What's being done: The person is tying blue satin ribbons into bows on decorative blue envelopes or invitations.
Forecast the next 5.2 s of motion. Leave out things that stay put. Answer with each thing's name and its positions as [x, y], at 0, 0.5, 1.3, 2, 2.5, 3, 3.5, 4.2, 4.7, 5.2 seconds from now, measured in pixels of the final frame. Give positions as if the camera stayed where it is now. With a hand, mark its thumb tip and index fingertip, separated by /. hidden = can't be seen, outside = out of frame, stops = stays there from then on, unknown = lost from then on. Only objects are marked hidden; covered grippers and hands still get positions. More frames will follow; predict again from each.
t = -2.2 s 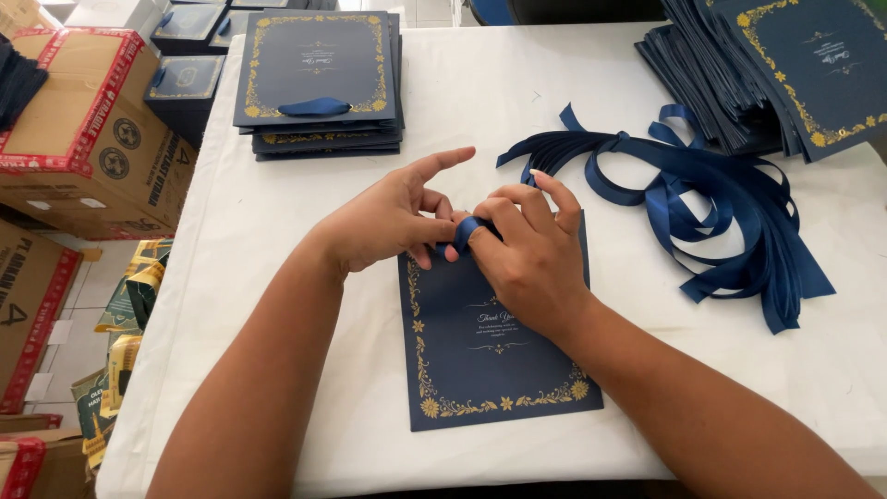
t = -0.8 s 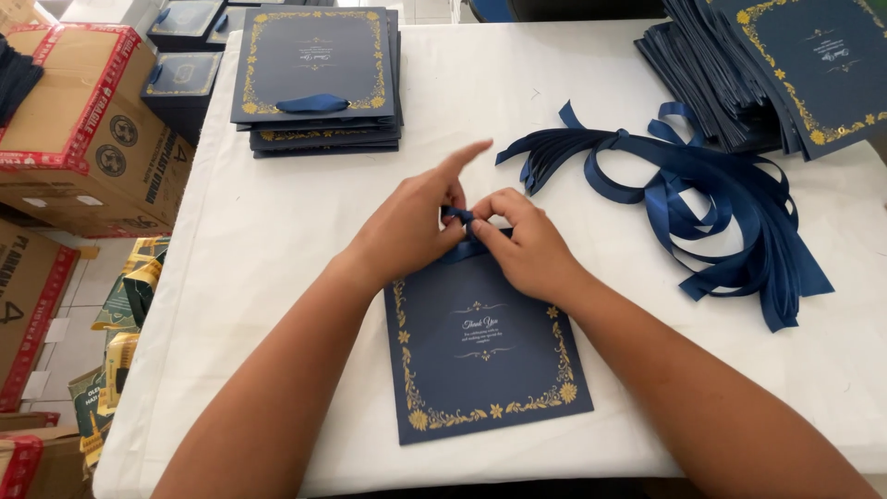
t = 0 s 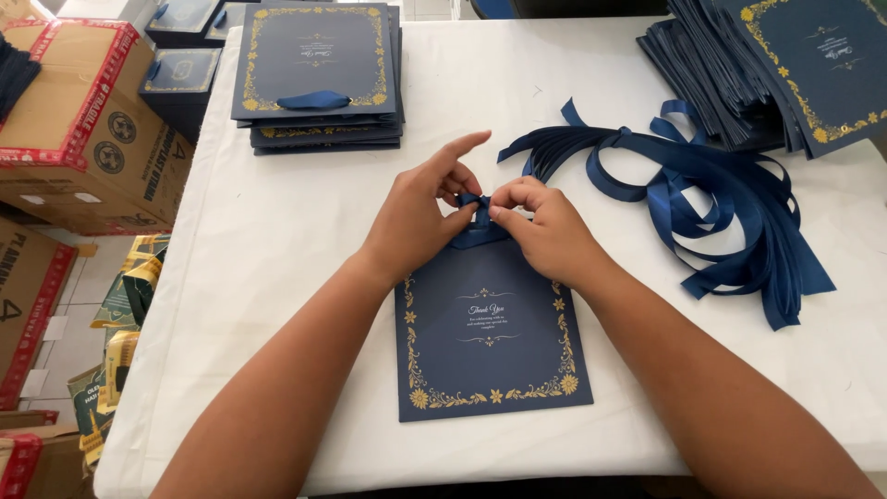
navy paper gift bag with gold border: [488, 319] [493, 313] [493, 312] [500, 309] [500, 313] [499, 322] [504, 320] [505, 320] [509, 325] [510, 325]
blue satin ribbon: [477, 220] [484, 212] [480, 223] [499, 211] [495, 214] [490, 206] [490, 215] stops
left hand: [472, 210]/[484, 133] [477, 203]/[479, 126] [475, 201]/[461, 138] [484, 189]/[477, 140] [488, 195]/[490, 191] [479, 183]/[484, 191] [482, 190]/[483, 196] [483, 189]/[480, 195] [485, 185]/[485, 194] [497, 206]/[487, 171]
right hand: [495, 211]/[487, 218] [492, 203]/[496, 214] [486, 201]/[485, 205] [509, 188]/[505, 187] [502, 194]/[497, 191] [493, 201]/[503, 188] [498, 210]/[500, 196] [499, 204]/[493, 201] [504, 194]/[496, 195] [509, 186]/[499, 187]

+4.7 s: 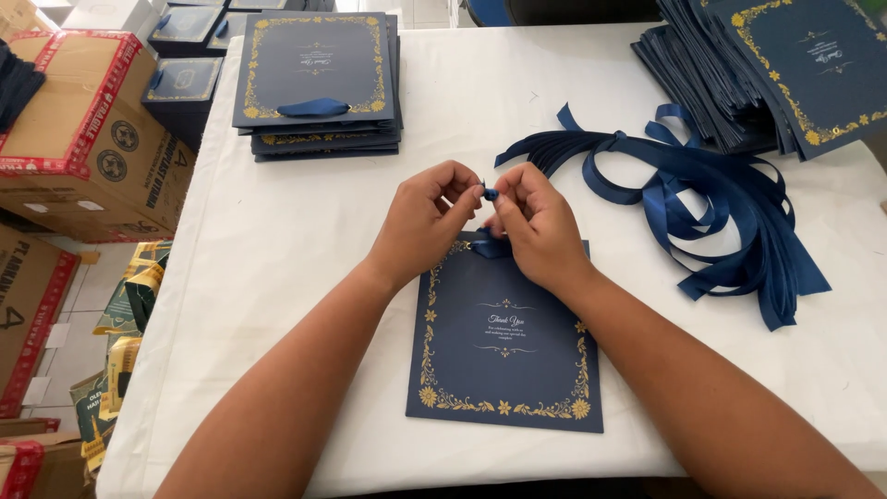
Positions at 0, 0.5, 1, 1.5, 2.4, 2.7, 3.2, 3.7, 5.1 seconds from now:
blue satin ribbon: [491, 218] [493, 217] [492, 217] [486, 221] [490, 223] [493, 224] [492, 224] [490, 220] [515, 228]
left hand: [481, 189]/[481, 198] [493, 210]/[483, 175] [483, 199]/[489, 175] [480, 208]/[485, 189] [479, 197]/[482, 190] [484, 197]/[487, 192] [482, 190]/[483, 192] [482, 206]/[480, 176] [473, 246]/[466, 224]
right hand: [500, 198]/[492, 199] [505, 190]/[495, 191] [497, 188]/[495, 185] [492, 196]/[488, 198] [492, 203]/[488, 205] [496, 201]/[496, 205] [494, 194]/[491, 197] [490, 194]/[485, 198] [582, 146]/[577, 143]

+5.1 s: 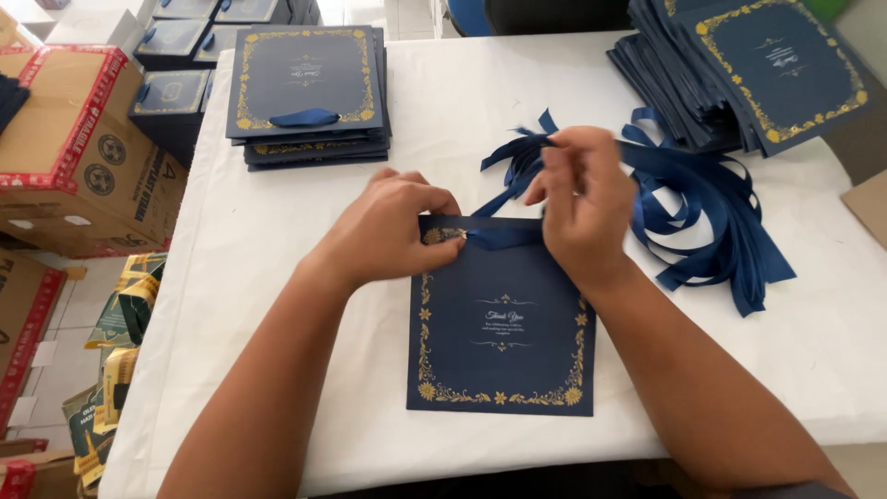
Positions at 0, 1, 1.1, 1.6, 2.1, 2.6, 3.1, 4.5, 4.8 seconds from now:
navy paper gift bag with gold border: [502, 310] [612, 397] [600, 390] [545, 333] [638, 204] [458, 292] stops
blue satin ribbon: [499, 229] [600, 462] [599, 446] [560, 308] [509, 135] hidden hidden hidden hidden
bundle of blue satin ribbons: [671, 200] [671, 200] [671, 200] [671, 200] [671, 200] [671, 200] [652, 200] [641, 205] [652, 211]
left hand: [460, 247]/[453, 227] [523, 474]/[509, 486] [555, 487]/[494, 461] [493, 316]/[540, 287] [467, 192]/[442, 138] [502, 283]/[492, 210] [502, 302]/[497, 231] [512, 285]/[496, 208] [613, 248]/[628, 193]
right hand: [557, 151]/[552, 149] outside/[646, 436] outside/[677, 436] outside/[824, 353] [647, 297]/[644, 269] [517, 341]/[512, 279] [601, 157]/[613, 151] [616, 160]/[640, 165] [631, 167]/[633, 163]

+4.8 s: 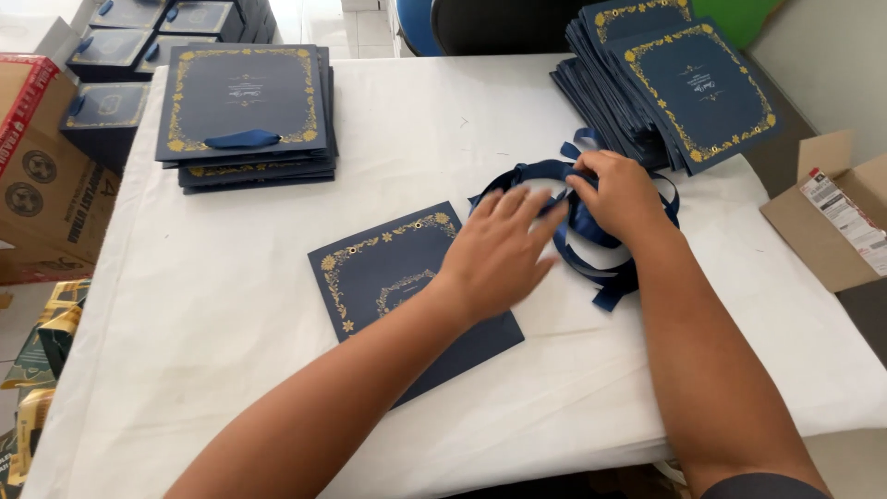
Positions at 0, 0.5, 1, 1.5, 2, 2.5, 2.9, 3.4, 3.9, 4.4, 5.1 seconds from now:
blue satin ribbon: hidden [806, 60] [464, 261] [518, 264] [535, 251] [544, 255] [547, 257] [548, 264] stops
bundle of blue satin ribbons: [593, 222] [607, 203] [555, 204] stops
left hand: [556, 260]/[567, 206] [524, 163]/[520, 118] [419, 283]/[368, 290] [423, 286]/[420, 290] [424, 287]/[414, 291] [424, 281]/[415, 247] [417, 278]/[418, 274] [415, 279]/[421, 264] [415, 283]/[419, 275] [409, 287]/[417, 280] [410, 276]/[417, 279]
right hand: [574, 179]/[577, 175] [781, 100]/[764, 100] [517, 263]/[532, 271] [541, 257]/[525, 211] [430, 281]/[428, 261] [430, 281]/[427, 276] [423, 279]/[419, 274] [433, 283]/[434, 286] [436, 278]/[433, 279] stops

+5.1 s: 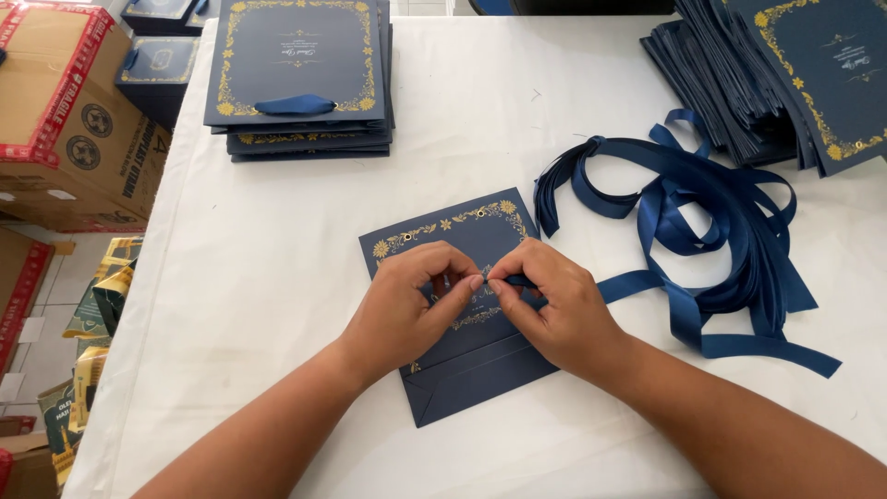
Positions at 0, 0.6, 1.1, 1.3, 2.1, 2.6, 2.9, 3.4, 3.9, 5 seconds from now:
navy paper gift bag with gold border: [462, 304] [467, 306] [471, 350] [474, 369] [481, 384] [487, 382] [487, 383] [486, 382] [492, 379] [521, 398]
blue satin ribbon: [651, 280] [648, 281] [652, 283] [650, 280] [641, 288] [644, 288] [644, 287] [499, 287] [509, 229] [510, 310]
left hand: [474, 278]/[481, 281] [467, 243]/[452, 195] [449, 269]/[447, 242] [455, 289]/[457, 274] [441, 273]/[462, 284] [468, 283]/[481, 274] [471, 286]/[483, 280] [370, 203]/[348, 152] [473, 248]/[466, 247] [511, 274]/[515, 262]
right hand: [495, 282]/[492, 282] [500, 260]/[495, 259] [501, 255]/[499, 259] [492, 268]/[493, 268] [487, 280]/[493, 286] [497, 286]/[506, 293] [494, 292]/[500, 292] [494, 300]/[480, 260] [477, 320]/[468, 306] [486, 293]/[482, 239]

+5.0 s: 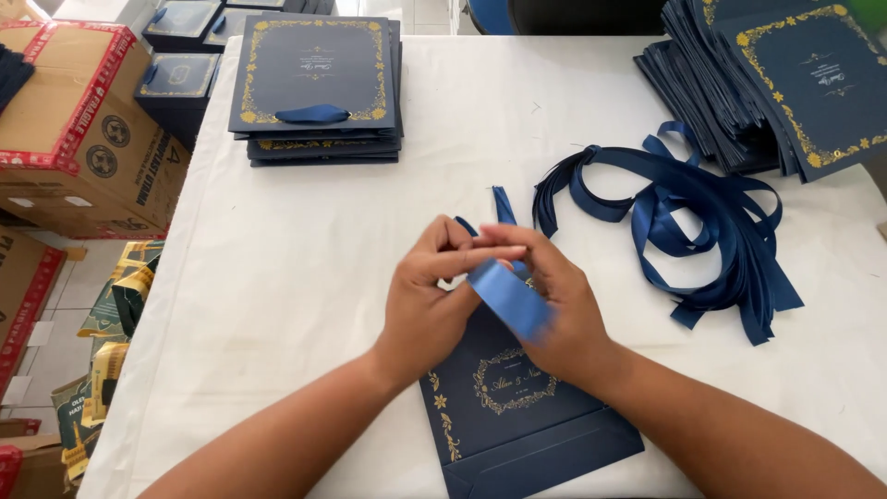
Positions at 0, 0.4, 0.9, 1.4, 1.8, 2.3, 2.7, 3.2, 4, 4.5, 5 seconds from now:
blue satin ribbon: [510, 297] [505, 247] [488, 260] [525, 274] [522, 308] [517, 312] [513, 312] [512, 313] [509, 313] [511, 315] [514, 328]
left hand: [511, 262]/[515, 252] [447, 228]/[454, 248] [505, 269]/[504, 263] [484, 253]/[469, 202] [487, 258]/[489, 252] [490, 268]/[492, 259] [488, 268]/[488, 261] [484, 267]/[484, 262] [475, 281]/[488, 276] [485, 280]/[486, 259] [487, 275]/[490, 284]
right hand: [488, 281]/[485, 232] [526, 249]/[540, 257] [496, 276]/[481, 230] [512, 255]/[508, 248] [499, 260]/[495, 254] [503, 263]/[504, 263] [503, 262]/[499, 264] [501, 261]/[497, 261] [500, 261]/[500, 280] [496, 266]/[495, 270] [497, 276]/[488, 276]

